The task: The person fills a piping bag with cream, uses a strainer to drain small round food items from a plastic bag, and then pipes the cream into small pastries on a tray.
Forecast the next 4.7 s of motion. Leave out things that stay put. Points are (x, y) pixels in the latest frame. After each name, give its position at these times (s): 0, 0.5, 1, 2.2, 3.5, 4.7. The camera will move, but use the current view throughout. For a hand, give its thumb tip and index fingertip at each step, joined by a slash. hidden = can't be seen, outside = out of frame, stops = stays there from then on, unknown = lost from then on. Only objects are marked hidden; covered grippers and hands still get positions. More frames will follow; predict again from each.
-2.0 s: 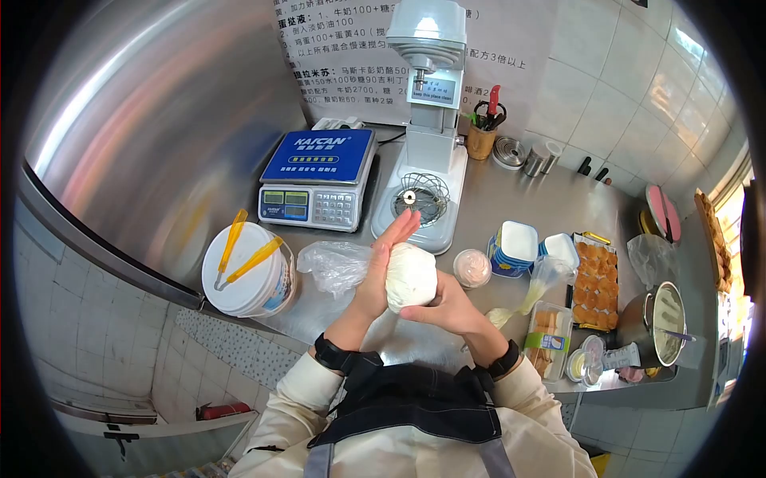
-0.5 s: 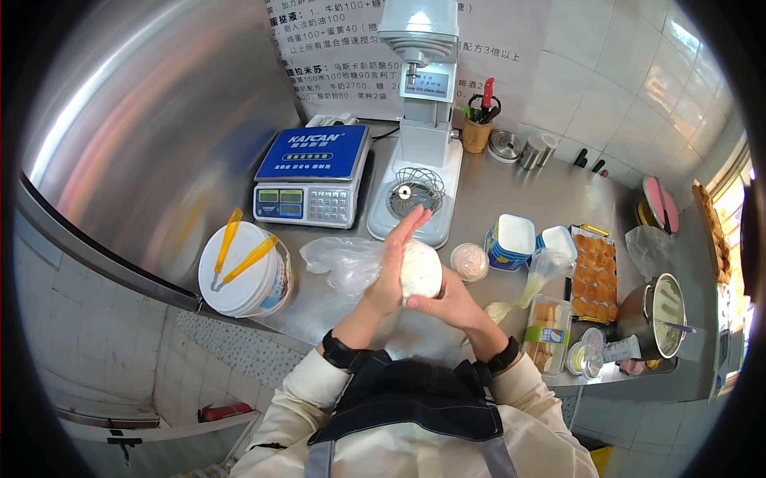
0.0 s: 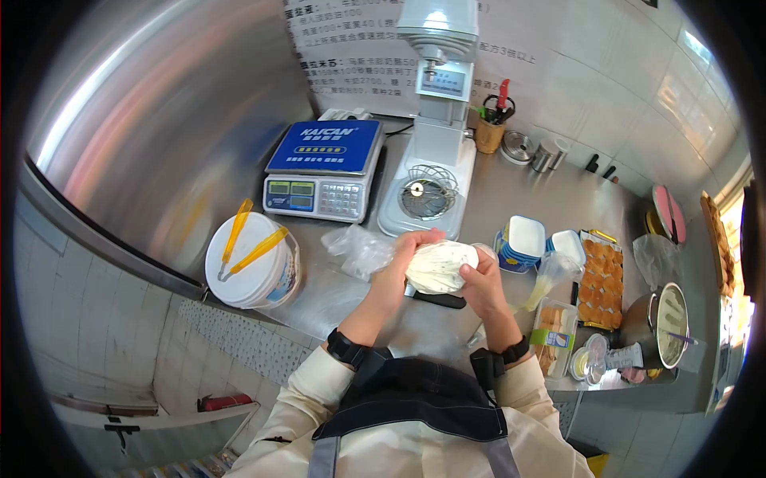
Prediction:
piping bag of white speckled cream: (438, 266) (417, 299) (435, 266) (409, 252) (424, 261) (430, 256)
left hand: (409, 239)/(433, 229) (427, 274)/(428, 255) (421, 243)/(433, 221) (381, 236)/(395, 215) (385, 233)/(402, 206) (403, 241)/(414, 219)
right hand: (462, 265)/(456, 248) (395, 268)/(398, 245) (367, 306)/(368, 297) (422, 280)/(411, 249) (453, 272)/(448, 245) (432, 280)/(431, 243)

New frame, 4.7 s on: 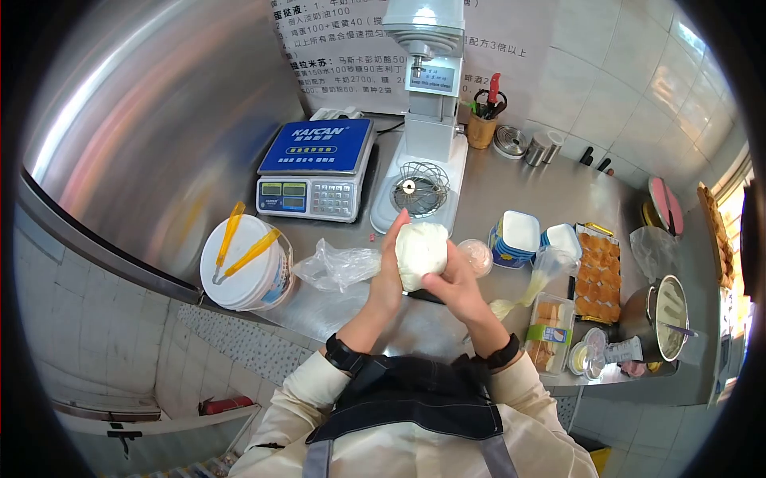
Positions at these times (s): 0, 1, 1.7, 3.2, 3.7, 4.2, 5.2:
piping bag of white speckled cream: (420, 253) (429, 261) (427, 287) (433, 272) (429, 273) (429, 275) (458, 267)
left hand: (392, 239)/(404, 217) (399, 248)/(424, 215) (420, 276)/(439, 247) (419, 237)/(436, 223) (411, 244)/(434, 230) (409, 258)/(425, 235) (430, 256)/(448, 239)
right hand: (422, 278)/(420, 241) (415, 300)/(417, 250) (417, 298)/(411, 274) (430, 296)/(429, 263) (416, 306)/(419, 268) (422, 301)/(430, 265) (472, 281)/(465, 250)

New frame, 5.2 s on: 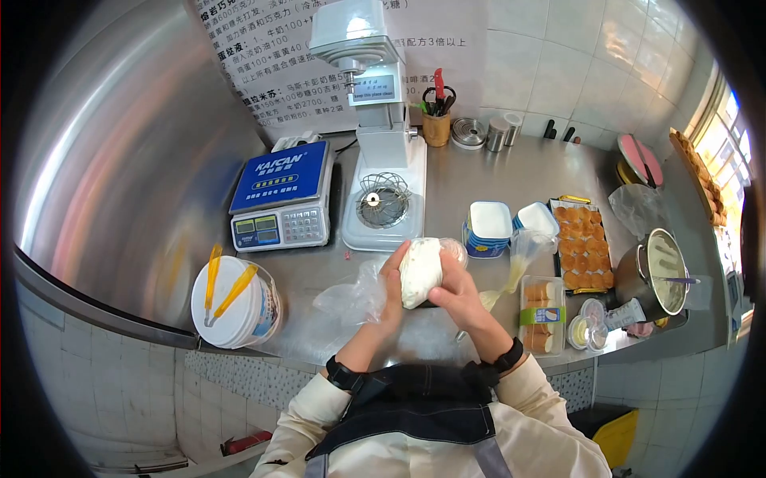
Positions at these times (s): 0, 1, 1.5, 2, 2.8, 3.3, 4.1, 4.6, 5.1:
piping bag of white speckled cream: (420, 271) (383, 301) (368, 328) (326, 361) (265, 408) (262, 415) (279, 375) (303, 371) (307, 362)
yellow-handled tray of pastries: (582, 246) (583, 247) (577, 233) (587, 212) (421, 300) (356, 355) (353, 332) (323, 340) (323, 340)
small round golden pastry: (560, 214) (560, 214) (560, 198) (566, 179) (355, 309) (309, 376) (293, 381) (278, 385) (278, 385)
left hand: (390, 266)/(408, 245) (334, 277)/(360, 279) (318, 307)/(344, 306) (278, 357)/(300, 348) (230, 396)/(253, 389) (227, 403)/(249, 399) (263, 357)/(270, 352) (376, 381)/(369, 353) (391, 404)/(391, 375)
right hand: (433, 283)/(424, 253) (591, 284)/(587, 285) (589, 269)/(587, 271) (595, 250)/(592, 248) (494, 338)/(486, 335) (410, 361)/(407, 353) (402, 330)/(412, 317) (316, 369)/(303, 346) (384, 313)/(341, 320)

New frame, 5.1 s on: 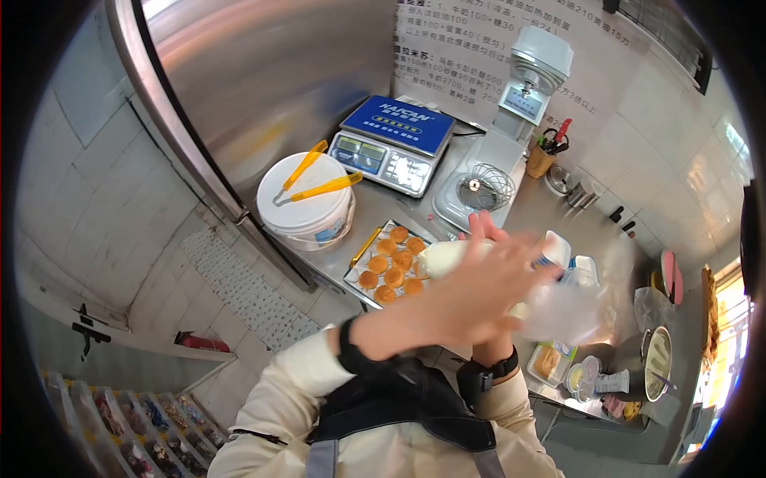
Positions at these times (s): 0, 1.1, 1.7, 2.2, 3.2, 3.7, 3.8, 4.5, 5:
piping bag of white speckled cream: (445, 258) (520, 277) (594, 290) (562, 302) (513, 248) (516, 241) (517, 240) (524, 242) (525, 238)
small round golden pastry: (367, 280) hidden (354, 273) (362, 277) (393, 264) (396, 268) (399, 268) (398, 263) (398, 270)
left hand: (519, 313)/(545, 278) (441, 271)/(439, 267) (361, 273)/(359, 262) (372, 280)/(363, 266) (392, 274)/(390, 227) (407, 284)/(400, 234) (411, 284)/(405, 236) (416, 278)/(405, 230) (420, 279)/(416, 241)
right hand: (523, 248)/(494, 236) (573, 251)/(558, 267) (626, 300)/(632, 278) (595, 291)/(590, 288) (578, 203)/(567, 224) (574, 194)/(563, 212) (572, 192)/(561, 210) (589, 197)/(575, 217) (585, 190)/(572, 212)

